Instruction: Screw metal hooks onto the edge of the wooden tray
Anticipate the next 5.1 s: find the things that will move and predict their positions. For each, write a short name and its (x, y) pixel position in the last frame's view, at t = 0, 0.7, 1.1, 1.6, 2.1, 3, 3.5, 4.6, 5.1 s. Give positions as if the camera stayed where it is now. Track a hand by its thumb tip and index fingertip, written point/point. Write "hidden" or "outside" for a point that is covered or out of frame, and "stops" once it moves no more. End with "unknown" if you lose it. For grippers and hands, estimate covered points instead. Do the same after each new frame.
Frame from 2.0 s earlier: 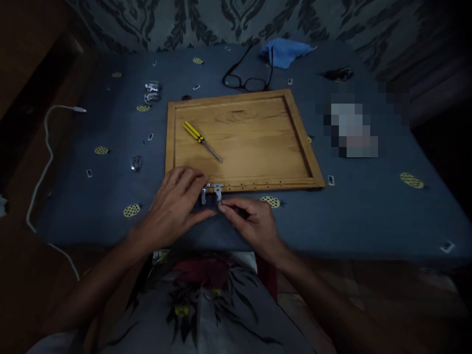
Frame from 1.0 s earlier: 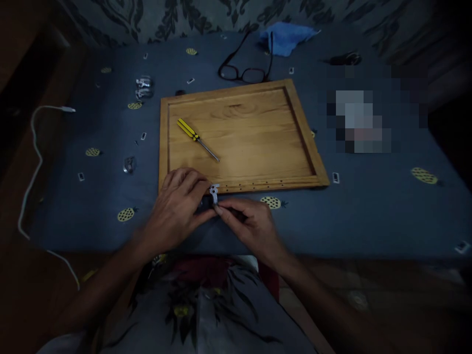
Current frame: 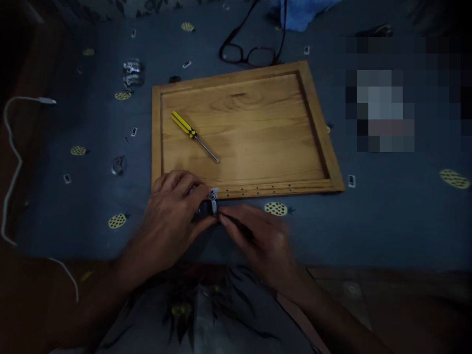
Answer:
metal rail with four hooks: (211, 198) (213, 198) (213, 198) (205, 196) (207, 197) (212, 198) (197, 198) (192, 197) (192, 194)
left hand: (212, 211)/(212, 196) (214, 212)/(213, 194) (213, 213)/(212, 190) (217, 216)/(209, 189) (216, 214)/(209, 194) (216, 213)/(212, 193) (209, 211)/(200, 187) (104, 164)/(113, 165) (127, 138)/(125, 136)
right hand: (222, 217)/(214, 214) (229, 215)/(210, 207) (230, 214)/(213, 208) (229, 213)/(215, 208) (229, 214)/(214, 207) (227, 214)/(215, 207) (231, 212)/(215, 207) (238, 206)/(214, 205) (239, 205)/(213, 204)

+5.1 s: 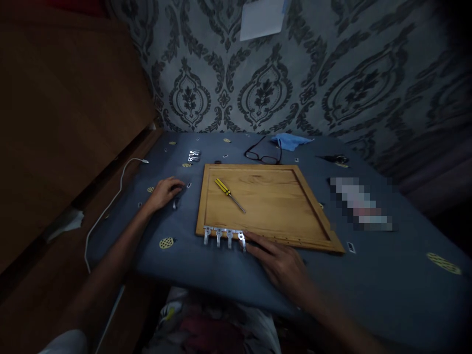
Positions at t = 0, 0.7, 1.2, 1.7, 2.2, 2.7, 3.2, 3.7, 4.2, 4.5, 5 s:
metal rail with four hooks: (224, 235) (223, 236) (224, 236) (223, 236) (223, 236) (230, 242) (231, 243) (239, 244) (235, 237) (235, 238) (240, 239)
left hand: (186, 187)/(183, 186) (184, 186)/(182, 188) (226, 209)/(222, 213) (226, 212)/(222, 216) (225, 211)/(220, 216) (245, 229)/(242, 233) (244, 229)/(243, 234) (244, 230)/(244, 235) (250, 248)/(240, 233) (249, 258)/(240, 233) (249, 252)/(241, 235)

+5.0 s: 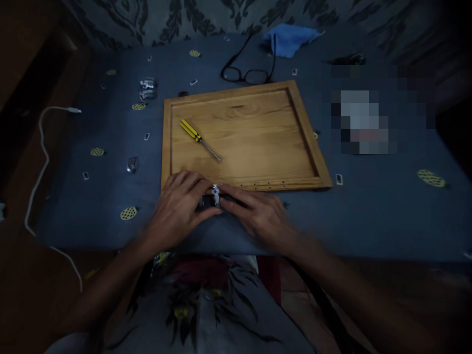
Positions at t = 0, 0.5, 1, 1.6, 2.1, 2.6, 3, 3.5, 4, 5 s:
yellow and black screwdriver: (198, 138) (198, 138) (198, 138) (198, 138) (198, 138) (205, 138) (243, 142) (256, 136) (237, 155) (236, 157)
right hand: (230, 205)/(217, 201) (229, 205)/(217, 202) (231, 204)/(218, 204) (235, 199)/(217, 192) (204, 148)/(206, 140) (203, 141)/(206, 141) (233, 133)/(233, 136) (243, 129)/(231, 134) (232, 142)/(222, 142) (227, 148)/(223, 147)

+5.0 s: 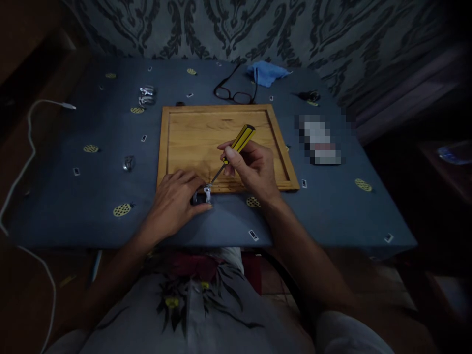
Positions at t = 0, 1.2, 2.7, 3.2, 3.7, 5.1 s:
right hand: (224, 149)/(218, 150) (218, 156)/(213, 157) (219, 157)/(212, 160) (214, 159)/(214, 165) (219, 158)/(215, 159) (222, 156)/(217, 157)

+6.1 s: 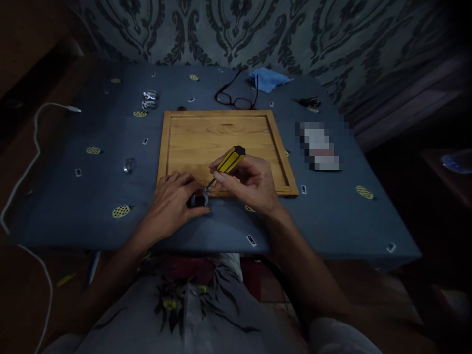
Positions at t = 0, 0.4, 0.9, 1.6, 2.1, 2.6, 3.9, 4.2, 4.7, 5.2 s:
right hand: (210, 175)/(210, 172) (203, 177)/(209, 175) (210, 166)/(214, 160) (208, 167)/(211, 163) (206, 169)/(216, 167) (205, 168)/(218, 170) (205, 170)/(219, 173) (205, 170)/(218, 173) (205, 170)/(219, 173) (211, 163)/(221, 166)

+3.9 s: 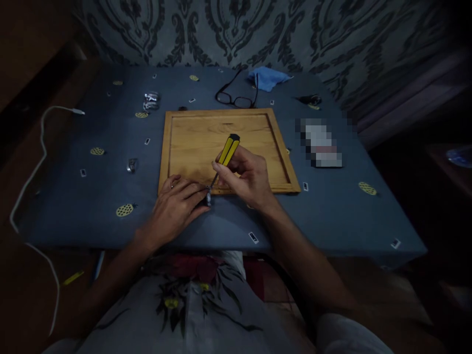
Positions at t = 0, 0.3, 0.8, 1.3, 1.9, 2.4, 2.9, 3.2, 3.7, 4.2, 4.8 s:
right hand: (206, 167)/(220, 171) (207, 167)/(219, 171) (207, 167)/(220, 170) (212, 160)/(222, 163) (208, 165)/(218, 165) (210, 170)/(209, 171) (207, 170)/(212, 166) (207, 172)/(212, 170) (208, 171)/(208, 167) (208, 172)/(209, 166) (207, 171)/(214, 170)

